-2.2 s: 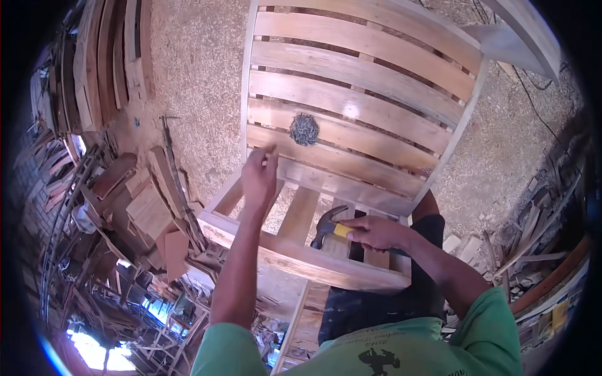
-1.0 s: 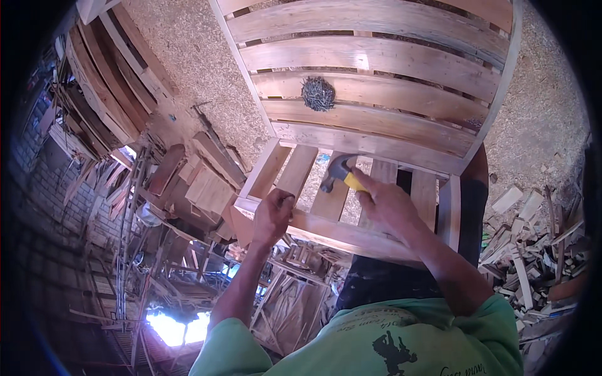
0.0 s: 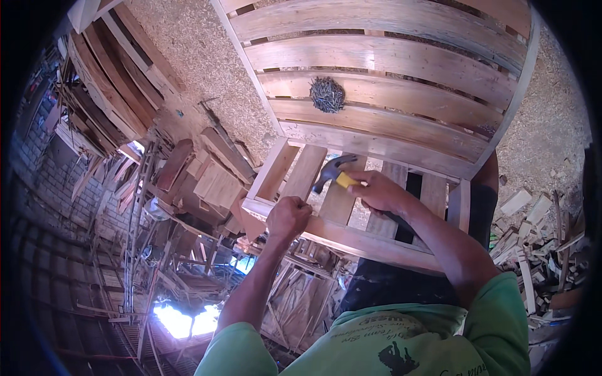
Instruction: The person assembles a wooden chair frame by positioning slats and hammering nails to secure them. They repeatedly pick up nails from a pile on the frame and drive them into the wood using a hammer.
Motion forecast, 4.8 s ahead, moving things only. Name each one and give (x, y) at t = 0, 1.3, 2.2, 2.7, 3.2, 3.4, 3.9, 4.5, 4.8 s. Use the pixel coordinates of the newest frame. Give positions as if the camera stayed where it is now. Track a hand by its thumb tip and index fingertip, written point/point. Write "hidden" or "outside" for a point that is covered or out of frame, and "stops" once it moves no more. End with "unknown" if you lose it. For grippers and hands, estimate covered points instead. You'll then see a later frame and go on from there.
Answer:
claw hammer with yellow and black handle: (349, 181) (347, 184) (294, 197) (286, 192) (352, 163) (352, 176) (350, 191) (349, 181) (341, 187)
left hand: (308, 209)/(305, 210) (309, 211)/(307, 211) (258, 196)/(256, 196) (261, 196)/(258, 196) (254, 199)/(254, 198) stops
right hand: (350, 190)/(344, 176) (346, 193)/(343, 179) (306, 209)/(292, 181) (296, 206)/(286, 181) (352, 174)/(352, 162) (353, 182)/(351, 169) (354, 187)/(352, 175) (351, 184)/(350, 172) (345, 184)/(345, 177)

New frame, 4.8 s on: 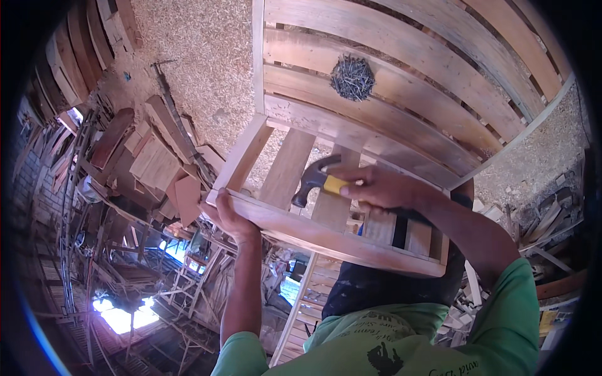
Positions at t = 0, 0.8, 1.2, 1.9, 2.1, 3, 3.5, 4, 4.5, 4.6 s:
claw hammer with yellow and black handle: (337, 185) (350, 156) (341, 190) (352, 158) (347, 177) (351, 160) (341, 186) (335, 198) (341, 182) (338, 195)
right hand: (346, 183)/(338, 173) (348, 174)/(344, 163) (347, 188)/(342, 180) (353, 177)/(349, 167) (350, 179)/(345, 168) (347, 182)/(345, 175) (346, 182)/(343, 173) (346, 189)/(344, 181) (347, 194)/(341, 180) (345, 201)/(338, 186)

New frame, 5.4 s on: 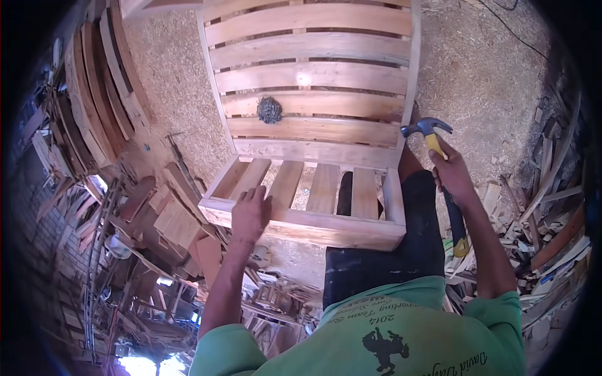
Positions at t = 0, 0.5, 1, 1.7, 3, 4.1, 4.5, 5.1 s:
claw hammer with yellow and black handle: (436, 149) (461, 156) (388, 155) (331, 163) (401, 153) (327, 175) (323, 168) (331, 175)
left hand: (277, 203)/(270, 197) (310, 209)/(300, 199) (291, 211)/(291, 194) (268, 215)/(253, 198) (298, 221)/(297, 208) (266, 205)/(260, 192) (266, 207)/(261, 193) (274, 187)/(268, 184)
right hand: (430, 152)/(431, 136) (457, 159)/(458, 143) (390, 161)/(384, 148) (333, 166)/(332, 162) (401, 161)/(400, 143) (328, 177)/(325, 175) (325, 184)/(324, 181) (336, 181)/(334, 170)

